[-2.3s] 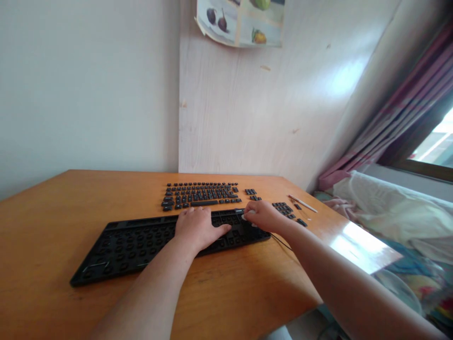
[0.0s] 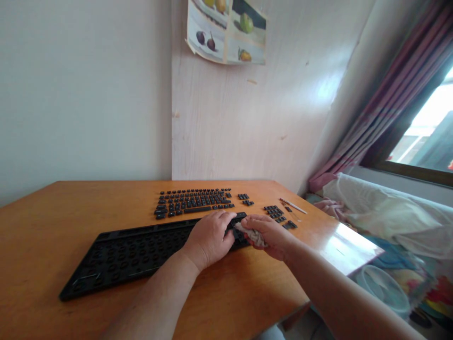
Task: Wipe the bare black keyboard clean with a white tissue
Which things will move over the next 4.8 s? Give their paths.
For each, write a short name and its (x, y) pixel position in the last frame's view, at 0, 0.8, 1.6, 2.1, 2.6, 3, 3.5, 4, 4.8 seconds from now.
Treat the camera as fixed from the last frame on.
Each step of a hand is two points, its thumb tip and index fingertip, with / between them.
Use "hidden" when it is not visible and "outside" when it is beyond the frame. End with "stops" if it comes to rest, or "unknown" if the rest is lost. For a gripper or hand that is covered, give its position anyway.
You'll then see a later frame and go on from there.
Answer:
crumpled white tissue: (251, 234) (248, 236) (248, 233) (249, 240) (252, 222) (244, 218) (236, 218) (242, 223) (248, 233)
left hand: (230, 230)/(237, 218) (240, 232)/(238, 239) (239, 222)/(237, 238) (245, 225)/(238, 239) (235, 220)/(229, 232) (242, 243)/(225, 220) (240, 253)/(222, 218) (240, 250)/(221, 220) (240, 249)/(221, 220)
right hand: (243, 224)/(245, 228) (242, 229)/(246, 234) (245, 234)/(242, 235) (244, 231)/(245, 235) (249, 221)/(250, 225) (244, 218)/(242, 218) (238, 218)/(236, 219) (242, 226)/(239, 227) (248, 236)/(245, 237)

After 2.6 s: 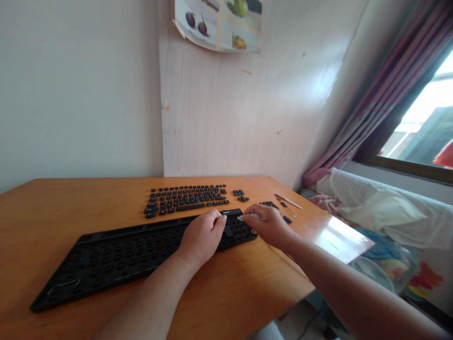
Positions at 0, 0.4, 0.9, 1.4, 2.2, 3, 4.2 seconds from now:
crumpled white tissue: (247, 219) (239, 215) (231, 215) (237, 221) (243, 230) (237, 214) (246, 228)
left hand: (229, 218)/(223, 230) (236, 241)/(219, 217) (235, 251)/(216, 216) (234, 248)/(216, 217) stops
right hand: (244, 218)/(245, 222) (239, 215)/(237, 215) (233, 216)/(230, 216) (237, 223)/(234, 225) (242, 234)/(240, 234) (240, 215)/(237, 215) (247, 231)/(243, 232)

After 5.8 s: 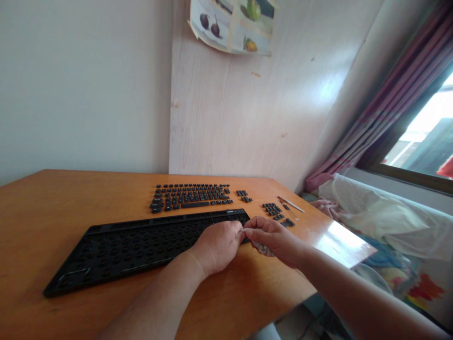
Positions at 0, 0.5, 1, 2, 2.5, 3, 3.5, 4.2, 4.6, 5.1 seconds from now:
crumpled white tissue: (259, 246) (256, 235) (263, 245) (258, 228) (247, 214) (243, 215) (245, 219) hidden hidden (260, 233)
left hand: (247, 233)/(240, 244) (247, 224)/(244, 243) (249, 230)/(248, 235) (246, 219)/(241, 235) (228, 217)/(224, 225) (229, 226)/(224, 223) (241, 248)/(229, 224) stops
right hand: (248, 233)/(247, 234) (251, 234)/(248, 235) (252, 230)/(253, 237) (254, 226)/(252, 231) (251, 212)/(250, 215) (244, 213)/(244, 215) (248, 220)/(248, 222) (254, 229)/(255, 231) (256, 233)/(257, 237) (261, 234)/(259, 236)

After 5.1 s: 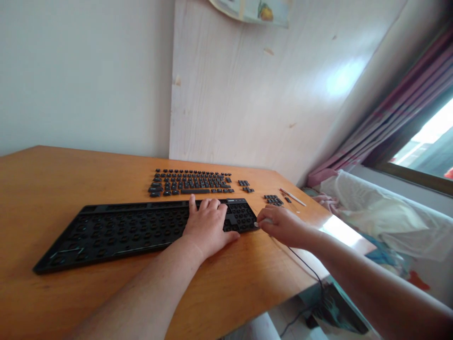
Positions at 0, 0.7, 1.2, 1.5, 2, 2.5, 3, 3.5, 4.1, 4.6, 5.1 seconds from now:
crumpled white tissue: (260, 224) (263, 236) (256, 220) (255, 200) (250, 204) (255, 212) (260, 223) (264, 231) (263, 233) (263, 228) (261, 224)
left hand: (239, 235)/(226, 212) (250, 227)/(246, 226) (243, 223)/(238, 229) (240, 229)/(234, 221) (240, 233)/(234, 221) (240, 232)/(234, 221) (240, 233)/(234, 220) (247, 226)/(239, 219) (254, 216)/(245, 233) (256, 214)/(245, 234) (250, 207)/(241, 234)
right hand: (261, 224)/(259, 226) (256, 222)/(253, 225) (254, 217)/(254, 218) (253, 199)/(252, 200) (249, 201)/(244, 201) (255, 212)/(250, 212) (264, 225)/(258, 225) (260, 225)/(257, 226) (253, 232)/(250, 229) (253, 230)/(250, 227) (258, 224)/(254, 227)

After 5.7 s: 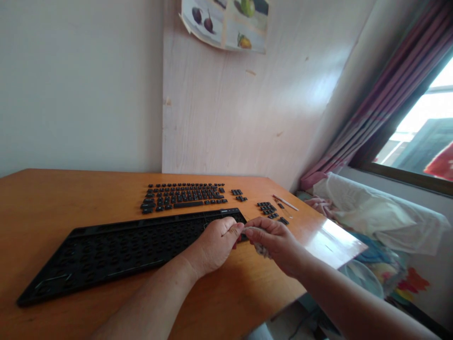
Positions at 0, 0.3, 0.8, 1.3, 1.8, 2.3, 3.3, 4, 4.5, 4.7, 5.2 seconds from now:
crumpled white tissue: (255, 242) (253, 221) (243, 212) (239, 214) (244, 220) (248, 227) (237, 217) (240, 219) (241, 225) (241, 227) (245, 233)
left hand: (246, 224)/(238, 242) (232, 220)/(227, 230) (222, 223)/(218, 228) (229, 233)/(220, 229) (234, 244)/(222, 229) stops
right hand: (249, 232)/(246, 234) (249, 217)/(250, 222) (243, 212)/(242, 212) (241, 216)/(238, 215) (246, 222)/(243, 224) (251, 231)/(249, 233) (236, 216)/(238, 219) (238, 219)/(237, 221) (242, 226)/(242, 229) (244, 229)/(244, 231) (247, 235)/(248, 238)

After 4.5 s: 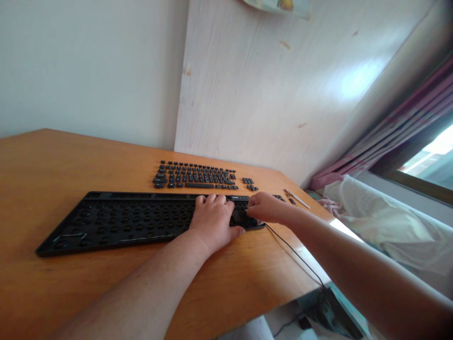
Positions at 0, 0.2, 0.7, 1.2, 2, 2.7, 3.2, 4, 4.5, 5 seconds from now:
right hand: (251, 215)/(250, 217) (253, 217)/(253, 220) (257, 223)/(256, 227) (246, 206)/(248, 207) (243, 207)/(244, 211) (249, 219)/(248, 223) (254, 220)/(253, 222) (249, 221)/(245, 218) (250, 220)/(248, 217) (255, 221)/(256, 220)

